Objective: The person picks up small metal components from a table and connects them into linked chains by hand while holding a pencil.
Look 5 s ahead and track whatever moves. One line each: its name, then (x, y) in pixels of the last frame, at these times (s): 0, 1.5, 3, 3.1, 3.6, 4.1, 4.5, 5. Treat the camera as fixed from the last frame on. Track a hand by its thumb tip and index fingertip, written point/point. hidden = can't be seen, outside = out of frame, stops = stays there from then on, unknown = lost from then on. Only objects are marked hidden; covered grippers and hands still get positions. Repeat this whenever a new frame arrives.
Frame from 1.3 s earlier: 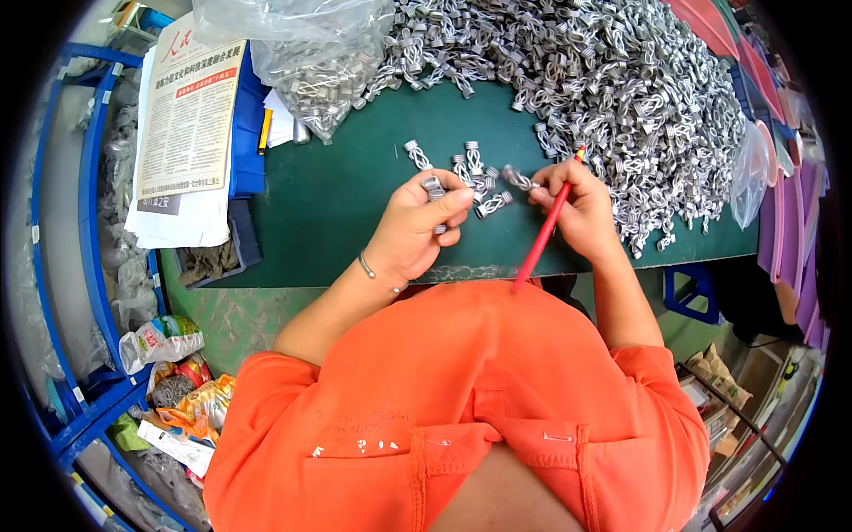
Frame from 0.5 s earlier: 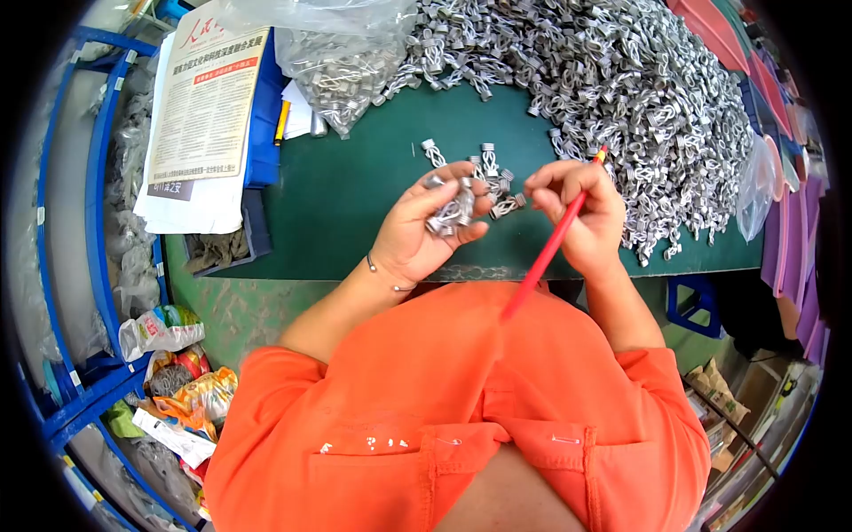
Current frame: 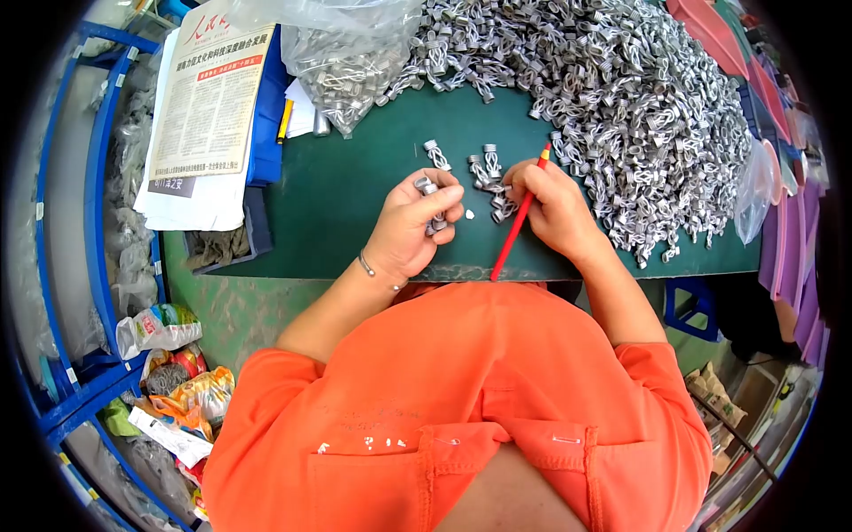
red pencil: (520, 213) (515, 213) (505, 196) (512, 196) (547, 225) (525, 230) (526, 238) (789, 179)
first bunch of metal links: (430, 205) (436, 205) (428, 202) (431, 201) (466, 207) (451, 210) (458, 225) (433, 193)
silver metal link: (478, 170) (478, 170) (481, 162) (484, 161) (507, 192) (493, 197) (493, 208) hidden
left hand: (452, 185)/(451, 183) (459, 181)/(463, 186) (448, 175)/(451, 172) (450, 175)/(455, 173) (495, 208)/(490, 192) (492, 214)/(483, 191) (493, 225)/(489, 201) (471, 193)/(462, 179)
right hand: (526, 191)/(527, 190) (511, 199)/(529, 187) (500, 178)/(518, 171) (504, 175)/(523, 170) (514, 192)/(533, 186) (506, 196)/(529, 191) (505, 202)/(525, 198) (800, 181)/(802, 195)

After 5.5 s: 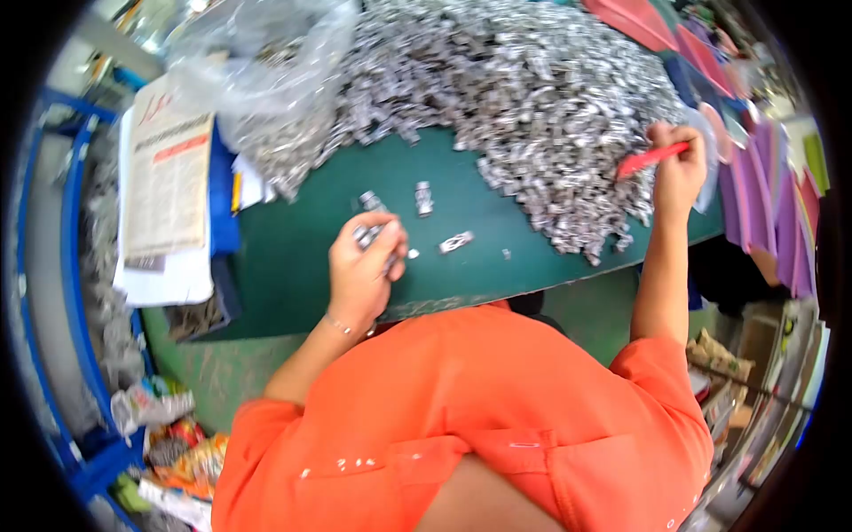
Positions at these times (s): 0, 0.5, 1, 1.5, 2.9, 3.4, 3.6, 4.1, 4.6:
red pencil: (654, 157) (443, 219) (479, 247) (456, 272) (480, 267) (465, 276) (445, 277) (412, 235) (431, 252)
first bunch of metal links: (373, 242) (367, 244) (385, 246) (392, 263) hidden hidden hidden hidden hidden
silver metal link: (423, 198) (431, 188) (425, 232) (421, 242) hidden hidden hidden hidden hidden
silver metal link: (455, 242) (455, 242) (455, 242) (455, 242) (446, 236) (429, 248) (400, 250) (343, 248) (366, 241)
silver metal link: (373, 203) (373, 203) (373, 203) (373, 203) (373, 203) (373, 203) (373, 203) (378, 217) (402, 223)
left hand: (391, 225)/(390, 221) (395, 237)/(392, 225) (413, 241)/(403, 225) (400, 235)/(413, 218) (352, 349)/(351, 346) (399, 251)/(412, 243) (377, 248)/(393, 236) (359, 244)/(353, 226) (379, 242)/(378, 226)
right hand: (659, 126)/(667, 137) (437, 195)/(453, 194) (439, 218)/(458, 210) (428, 258)/(457, 241) (453, 239)/(470, 228) (430, 260)/(460, 244) (410, 248)/(440, 244) (392, 211)/(409, 205) (409, 237)/(439, 227)

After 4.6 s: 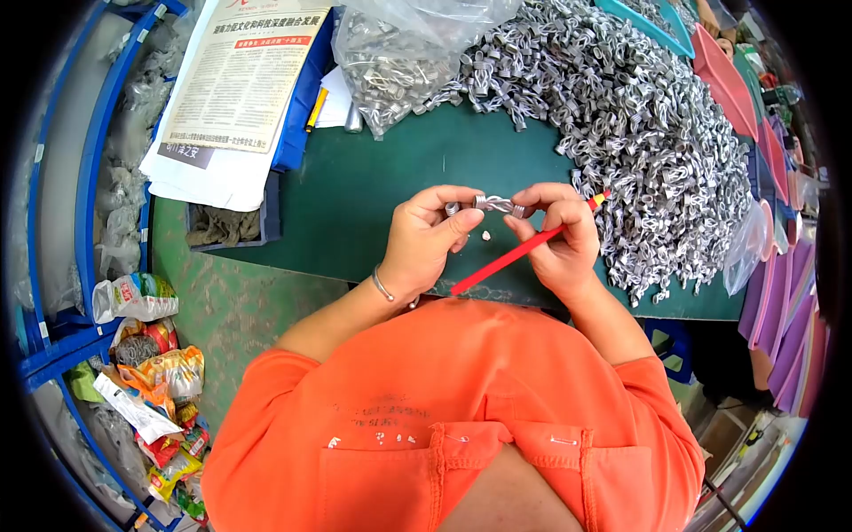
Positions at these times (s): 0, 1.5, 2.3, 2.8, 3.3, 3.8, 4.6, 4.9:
red pencil: (528, 245) (513, 164) (555, 179) (561, 256) (560, 268) (571, 283) (555, 271) (557, 273)
second bunch of metal links: hidden (436, 194) (466, 207) (484, 215) (498, 231) (496, 232) (493, 228) (500, 241)
silver metal link: hidden hidden hidden (531, 217) (536, 233) (510, 230) hidden hidden
left hand: (475, 216)/(478, 199) (430, 168)/(441, 178) (483, 160)/(497, 155) (514, 227)/(512, 212) (522, 241)/(527, 218) (506, 206)/(522, 199) (526, 240)/(523, 222) (533, 251)/(535, 234)
right hand: (511, 221)/(547, 224) (517, 150)/(512, 121) (565, 154)/(569, 153) (549, 228)/(565, 222) (551, 238)/(571, 229) (555, 239)/(585, 240) (543, 244)/(568, 242) (541, 246)/(565, 241)

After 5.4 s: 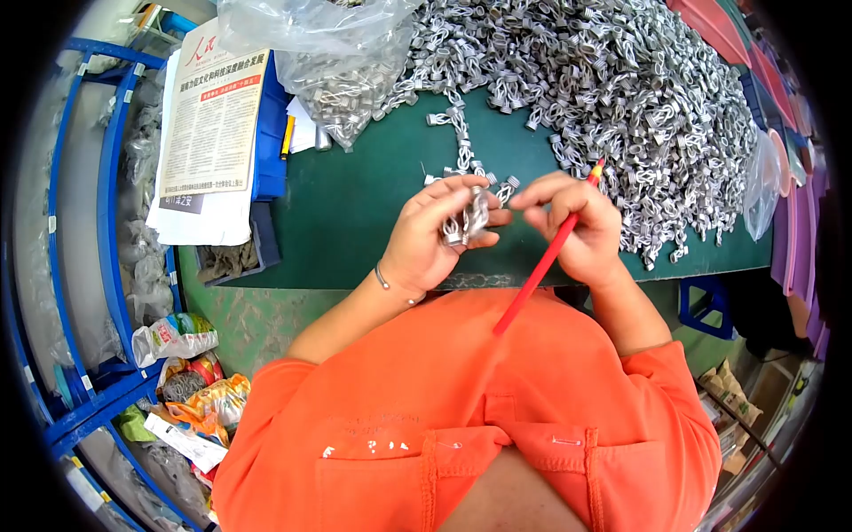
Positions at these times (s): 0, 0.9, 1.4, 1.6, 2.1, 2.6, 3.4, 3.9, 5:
red pencil: (550, 249) (519, 235) (523, 239) (525, 240) (784, 191) (573, 224) (551, 245) (541, 261) (541, 243)
second bunch of metal links: (465, 218) (466, 232) (471, 234) (473, 229) (465, 225) (440, 213) (454, 225) (449, 229) (444, 212)
silver metal link: hidden hidden hidden hidden (506, 193) (506, 193) (500, 217) (494, 213) hidden
left hand: (467, 184)/(483, 176) (478, 182)/(489, 205) (488, 188)/(491, 213) (489, 188)/(492, 211) (487, 192)/(495, 201) (458, 182)/(465, 185) (493, 228)/(486, 209) (479, 206)/(491, 190) (479, 204)/(484, 207)
right hand: (532, 213)/(556, 221) (502, 209)/(525, 214) (511, 212)/(534, 215) (515, 215)/(537, 220) (788, 197)/(794, 208) (562, 199)/(579, 200) (524, 210)/(545, 202) (516, 236)/(552, 224) (526, 213)/(546, 200)

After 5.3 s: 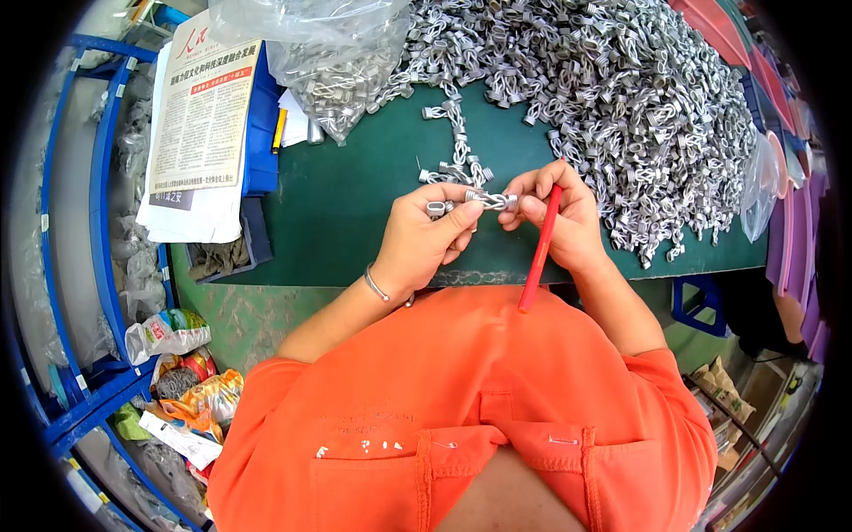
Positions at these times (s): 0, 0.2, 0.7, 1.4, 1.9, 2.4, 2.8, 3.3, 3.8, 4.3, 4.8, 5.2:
red pencil: (542, 242) (547, 240) (531, 236) (533, 243) (484, 203) (519, 228) (521, 235) (528, 224) (519, 204) (539, 233) (529, 251) (518, 251)
second bunch of metal links: (438, 209) (441, 208) (448, 220) (435, 224) (400, 206) (429, 205) (437, 217) (435, 231) (340, 322) hidden hidden hidden
silver metal link: hidden hidden hidden hidden hidden (472, 196) (486, 207) hidden hidden hidden hidden hidden
silver metal link: hidden hidden hidden hidden hidden hidden hidden hidden (492, 177) (493, 212) (473, 235) (470, 225)
left hand: (475, 201)/(480, 204) (476, 200)/(480, 203) (489, 222)/(487, 197) (454, 201)/(465, 181) (413, 179)/(414, 175) (460, 202)/(465, 191) (480, 224)/(475, 197) (430, 190)/(455, 180) (346, 305)/(357, 305) (420, 211)/(433, 210) (404, 289)/(412, 270) (455, 235)/(456, 209)
right hand: (525, 198)/(542, 193) (530, 192)/(543, 188) (511, 213)/(540, 194) (520, 203)/(549, 195) (471, 192)/(495, 178) (503, 196)/(526, 201) (504, 206)/(529, 196) (519, 180)/(542, 187) (513, 177)/(530, 177) (516, 212)/(537, 195) (495, 232)/(521, 203) (499, 240)/(535, 221)

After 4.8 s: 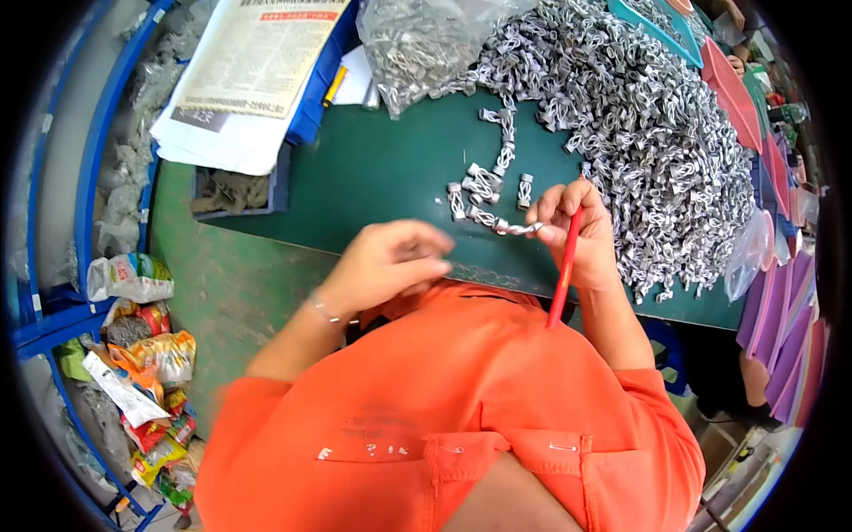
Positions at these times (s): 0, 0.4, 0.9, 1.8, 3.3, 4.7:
red pencil: (567, 253) (559, 250) (533, 220) (545, 221) (533, 217) (528, 217)
left hand: (440, 267)/(449, 250) (503, 225)/(508, 201) (466, 195)/(478, 187) (454, 154)/(474, 153) (472, 185)/(471, 172) (475, 189)/(472, 167)
right hand: (541, 230)/(569, 209) (544, 237)/(579, 227) (530, 201)/(550, 200) (538, 191)/(559, 199) (524, 184)/(541, 190) (533, 202)/(540, 196)

